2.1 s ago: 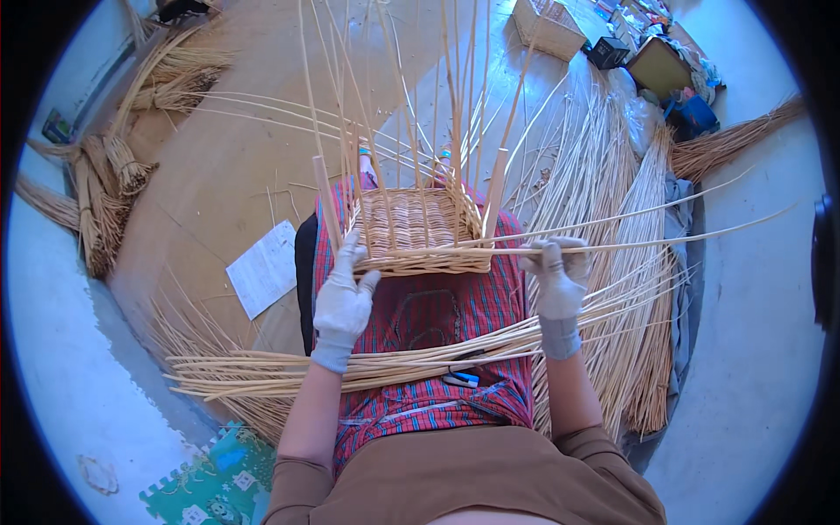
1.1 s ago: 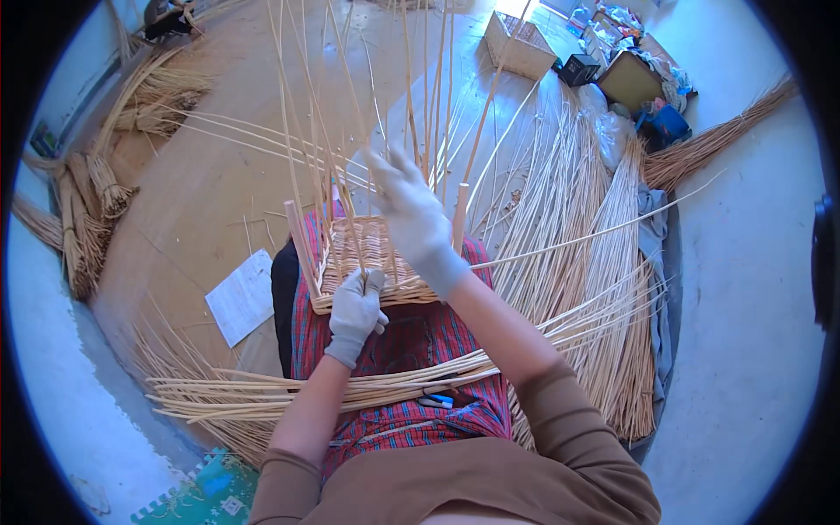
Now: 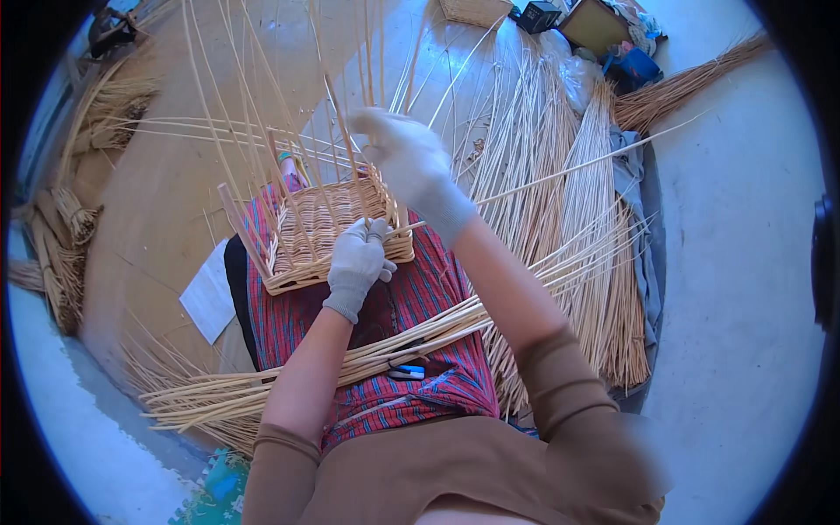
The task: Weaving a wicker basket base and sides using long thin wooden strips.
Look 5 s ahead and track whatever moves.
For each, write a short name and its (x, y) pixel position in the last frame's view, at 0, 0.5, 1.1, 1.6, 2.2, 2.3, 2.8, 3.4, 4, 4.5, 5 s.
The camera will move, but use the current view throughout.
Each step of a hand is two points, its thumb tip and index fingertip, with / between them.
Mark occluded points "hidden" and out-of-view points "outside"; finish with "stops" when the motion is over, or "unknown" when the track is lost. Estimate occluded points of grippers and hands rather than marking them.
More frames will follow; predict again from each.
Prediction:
small blue tape measure with black strap: (407, 373) (407, 373) (403, 377) (394, 366) (414, 324) (400, 313) (450, 153) (407, 145) (423, 141) (400, 156) (399, 154)
long thin wicker strip: (367, 118) (473, 180) (525, 122) stops
long thin wicker strip: (551, 176) (533, 197) (555, 181) stops
left hand: (385, 219)/(388, 231) (386, 222)/(379, 221) (371, 375)/(372, 368) (375, 375)/(388, 353) (400, 347)/(399, 327) (387, 331)/(386, 317) (224, 211)/(223, 206) (224, 202)/(222, 187) (235, 190)/(233, 179) (221, 202)/(223, 198) (221, 202)/(223, 196)
right hand: (380, 147)/(379, 124) (408, 303)/(401, 289) (411, 379)/(397, 366) (400, 373)/(398, 362) (417, 317)/(414, 304) (410, 306)/(399, 288) (420, 164)/(449, 148) (410, 145)/(387, 130) (423, 142)/(399, 130) (410, 151)/(394, 140) (414, 151)/(393, 139)

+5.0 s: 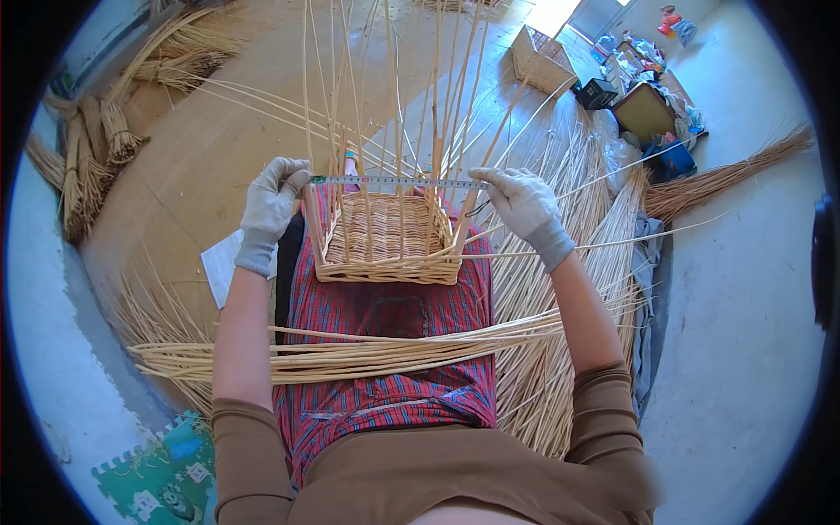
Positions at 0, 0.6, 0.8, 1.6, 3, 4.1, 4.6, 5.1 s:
small blue tape measure with black strap: (491, 186) (489, 190) (498, 191) (492, 181) (426, 380) stops
long thin wicker strip: (591, 245) (591, 245) (591, 245) (591, 245) (320, 312) (368, 284) stops
long pale wicker strip: hidden hidden hidden hidden hidden (353, 344) (393, 286) (408, 284)
long pale wicker strip: hidden hidden hidden hidden hidden hidden (389, 343) (420, 290)
left hand: (308, 173)/(309, 168) (331, 173)/(328, 170) (337, 169)/(334, 164) (300, 170)/(300, 165) (424, 252)/(421, 228) (275, 342)/(274, 331) (229, 304)/(227, 295) (283, 301)/(293, 291)
right hand: (495, 189)/(480, 174) (485, 195)/(489, 176) (496, 196)/(502, 179) (491, 185)/(493, 173) (444, 231)/(450, 209) (397, 320)/(398, 303) (393, 347)/(396, 343) (446, 306)/(446, 283)

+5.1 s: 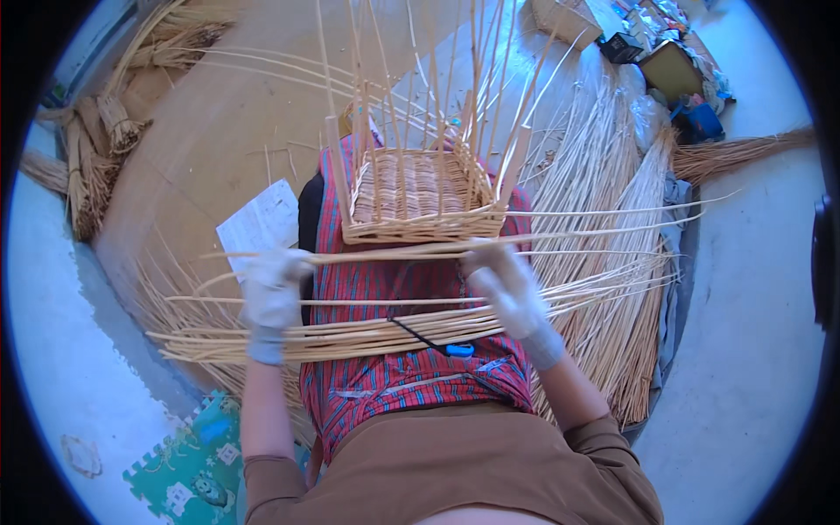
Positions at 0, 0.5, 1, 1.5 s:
long pale wicker strip: (440, 249) (482, 238) (518, 219) (595, 197)
long pale wicker strip: (453, 256) (593, 235) (528, 227) (523, 222)
left hand: (302, 276)/(313, 264) (366, 246)/(359, 234) (344, 235)/(337, 207) (399, 243)/(390, 223)
right hand: (482, 272)/(481, 247) (528, 236)/(535, 230) (561, 215)/(564, 219) (550, 203)/(554, 203)

